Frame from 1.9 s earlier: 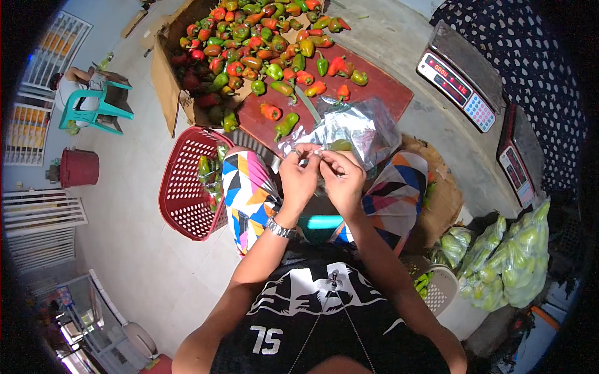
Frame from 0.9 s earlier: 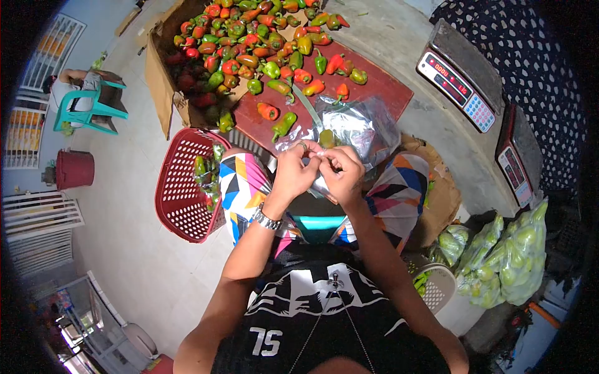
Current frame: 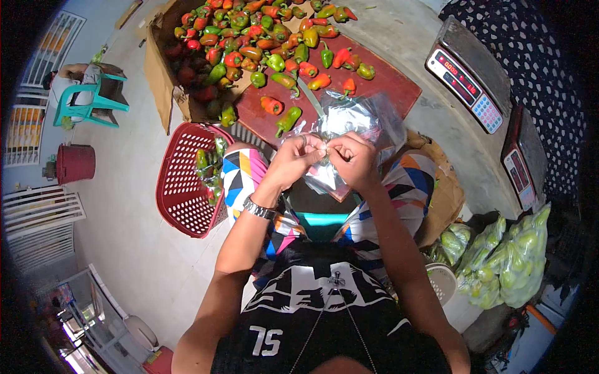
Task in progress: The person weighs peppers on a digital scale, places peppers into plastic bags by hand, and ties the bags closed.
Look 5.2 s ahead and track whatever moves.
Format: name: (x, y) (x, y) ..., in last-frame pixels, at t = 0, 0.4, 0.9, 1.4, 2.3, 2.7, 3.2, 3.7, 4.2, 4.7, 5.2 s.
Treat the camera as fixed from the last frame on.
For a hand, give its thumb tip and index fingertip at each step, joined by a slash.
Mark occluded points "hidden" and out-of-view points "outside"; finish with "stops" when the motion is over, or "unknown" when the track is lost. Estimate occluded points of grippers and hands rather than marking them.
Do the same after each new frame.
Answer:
left hand: (323, 153)/(324, 150) (322, 150)/(323, 149) (323, 151)/(322, 147) (321, 153)/(320, 150) (320, 154)/(324, 154) (326, 157)/(327, 154) (328, 148)/(325, 143) (331, 138)/(330, 124) (330, 138)/(332, 127) stops
right hand: (331, 152)/(332, 147) (328, 158)/(332, 150) (327, 155)/(332, 150) (330, 154)/(331, 149) (327, 155)/(333, 153) (328, 156)/(333, 151) (333, 150)/(333, 141) (335, 148)/(333, 134) (332, 138)/(332, 129) (340, 138)/(339, 131) (337, 138)/(339, 135)

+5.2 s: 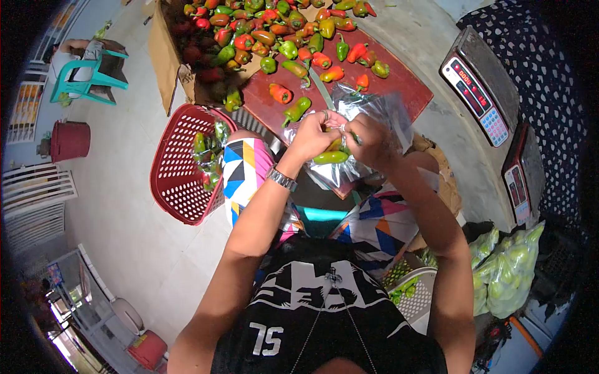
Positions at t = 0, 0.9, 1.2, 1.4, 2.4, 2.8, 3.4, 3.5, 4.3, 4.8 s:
small clear bag of green peppers: (333, 150) (338, 149) (338, 150) (339, 150) (349, 146) stops
left hand: (339, 133)/(343, 125) (344, 132)/(346, 124) (345, 130)/(347, 125) (344, 131)/(347, 126) (357, 129)/(356, 122) (355, 137)/(355, 132) (366, 149)/(365, 141) (364, 148)/(362, 141) (354, 141)/(354, 138) (360, 155)/(352, 132)
right hand: (349, 135)/(351, 132) (351, 129)/(352, 127) (353, 128)/(355, 129) (355, 131)/(359, 128) (361, 124)/(361, 120) (359, 137)/(364, 134) (369, 140)/(371, 143) (367, 139)/(368, 143) (364, 132)/(367, 134) (362, 135)/(363, 137)

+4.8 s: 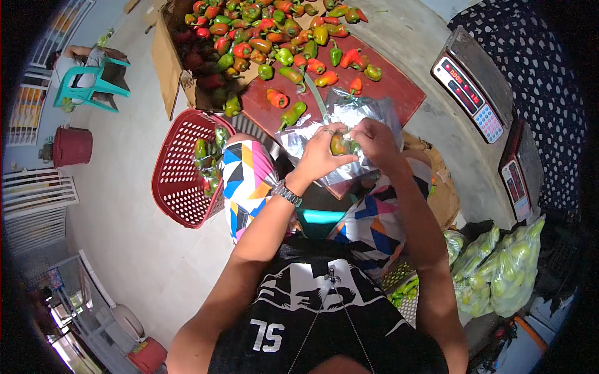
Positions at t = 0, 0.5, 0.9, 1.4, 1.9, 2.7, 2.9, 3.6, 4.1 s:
small clear bag of green peppers: (343, 146) (334, 152) (196, 159) (209, 176) stops
empty clear plastic bag: hidden hidden (338, 140) (336, 141) (329, 142) (320, 137) (323, 133) (325, 131) (324, 136)
left hand: (354, 154)/(345, 133) (337, 156)/(332, 136) (178, 165)/(181, 145) (199, 179)/(197, 186) (196, 148)/(198, 147) (268, 148)/(264, 147) (309, 171)/(310, 166) (310, 134)/(308, 131) (309, 142)/(305, 138)
right hand: (354, 135)/(356, 136) (384, 97)/(378, 102) (383, 123)/(382, 126) (326, 163)/(332, 152) (331, 153)/(336, 152) (348, 132)/(350, 132) stops

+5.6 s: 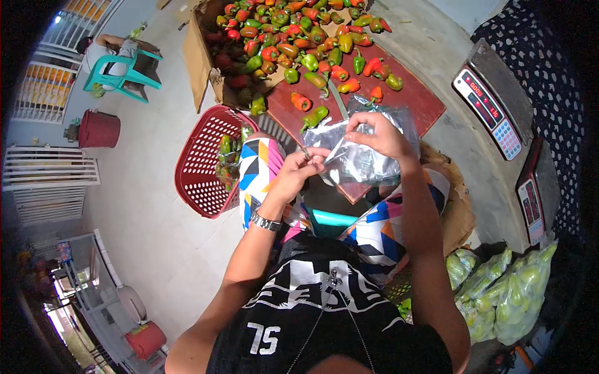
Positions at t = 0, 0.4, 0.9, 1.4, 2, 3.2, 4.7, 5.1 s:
empty clear plastic bag: (341, 150) (346, 151) (348, 146) (339, 150) (327, 152) (318, 156) (296, 136) (302, 130)
left hand: (323, 168)/(330, 153) (337, 151)/(337, 146) (329, 148)/(325, 150) (338, 167)/(329, 165) (310, 165)/(301, 167) (297, 175)/(307, 155) (271, 147)/(271, 130) (266, 143)/(267, 118)
right hand: (346, 138)/(349, 136) (346, 141)/(349, 137) (361, 122)/(367, 111) (332, 157)/(331, 158) (336, 167)/(341, 171) (333, 174)/(328, 163) (319, 151)/(310, 130) (177, 206)/(166, 185)

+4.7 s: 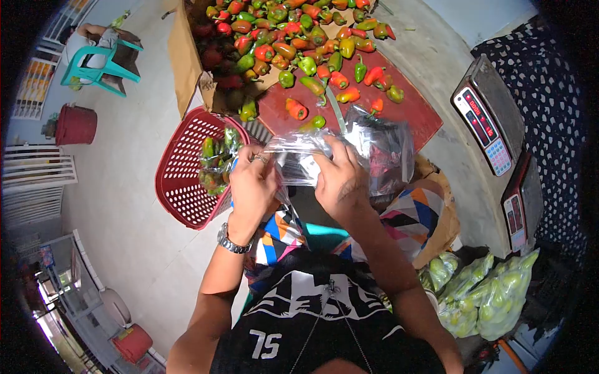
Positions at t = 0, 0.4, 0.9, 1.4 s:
empty clear plastic bag: (299, 157) (303, 148) (292, 149) (291, 142)
left hand: (270, 167)/(271, 148) (263, 160)/(265, 133) (258, 160)/(257, 138) (258, 157)/(257, 132)
right hand: (324, 175)/(316, 152) (190, 274)/(169, 247) (258, 219)/(240, 196) (296, 23)/(305, 7)

